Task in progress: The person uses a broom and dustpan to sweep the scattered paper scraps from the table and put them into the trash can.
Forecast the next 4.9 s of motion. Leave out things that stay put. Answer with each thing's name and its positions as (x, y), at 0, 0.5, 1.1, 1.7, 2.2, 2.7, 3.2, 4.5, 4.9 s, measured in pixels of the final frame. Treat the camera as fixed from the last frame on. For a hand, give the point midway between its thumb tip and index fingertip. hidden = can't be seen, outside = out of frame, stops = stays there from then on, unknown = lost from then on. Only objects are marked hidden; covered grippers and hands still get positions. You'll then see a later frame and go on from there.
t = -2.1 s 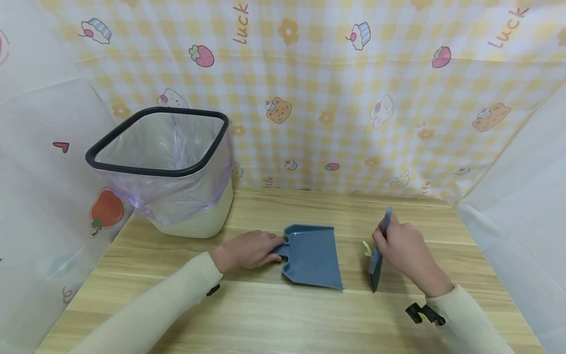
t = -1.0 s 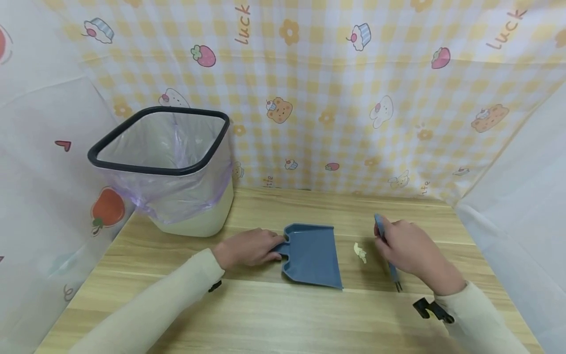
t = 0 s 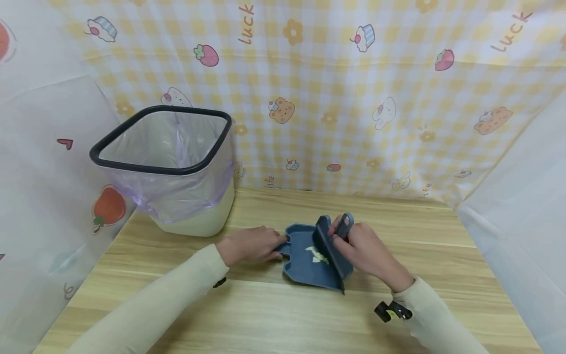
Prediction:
blue plastic dustpan: (308, 260) (311, 256) (308, 259) (313, 246) (308, 228) (302, 201) (290, 172) (176, 129) (155, 128)
blue hand brush with black bristles: (333, 250) (344, 243) (365, 247) (361, 250) stops
pale yellow paper scraps: (317, 256) (297, 256) (292, 259) (296, 246) (291, 231) (284, 204) (271, 177) (164, 140) (141, 140)
left hand: (278, 254) (279, 251) (275, 252) (273, 241) (266, 226) (257, 199) (242, 172) (127, 142) (102, 140)
right hand: (329, 237) (344, 228) (364, 231) (358, 231) stops

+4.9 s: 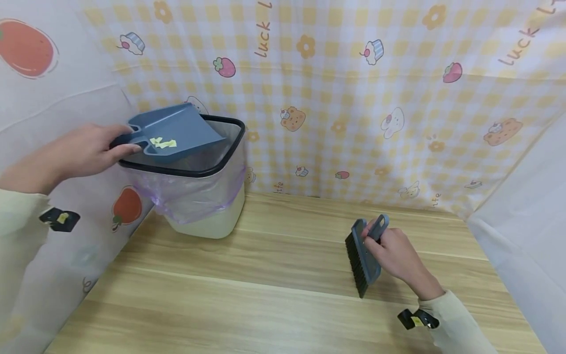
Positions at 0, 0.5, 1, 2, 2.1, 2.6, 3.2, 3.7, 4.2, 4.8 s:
blue plastic dustpan: (175, 133) (185, 122) (180, 122) (197, 135) (203, 136) (254, 163) (298, 212) (316, 244) (319, 258) (316, 261)
left hand: (128, 143) (134, 117) (130, 127) (141, 151) (150, 150) (199, 168) (245, 211) (272, 237) (279, 250) (282, 251)

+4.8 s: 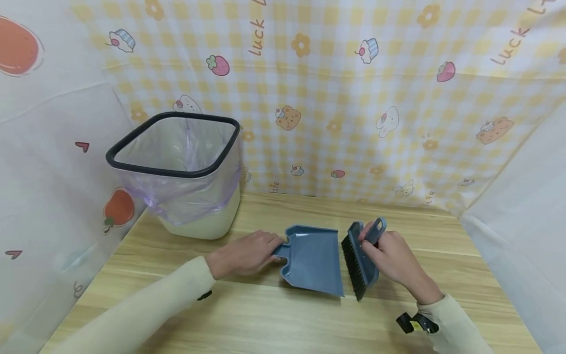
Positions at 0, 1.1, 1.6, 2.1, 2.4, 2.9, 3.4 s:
blue plastic dustpan: (312, 261) (313, 261) (300, 261) stops
blue hand brush with black bristles: (362, 259) (354, 247) (324, 257) (318, 258) stops
right hand: (359, 242) (352, 247) (327, 277) (317, 280) (315, 286) (316, 288) (320, 292)

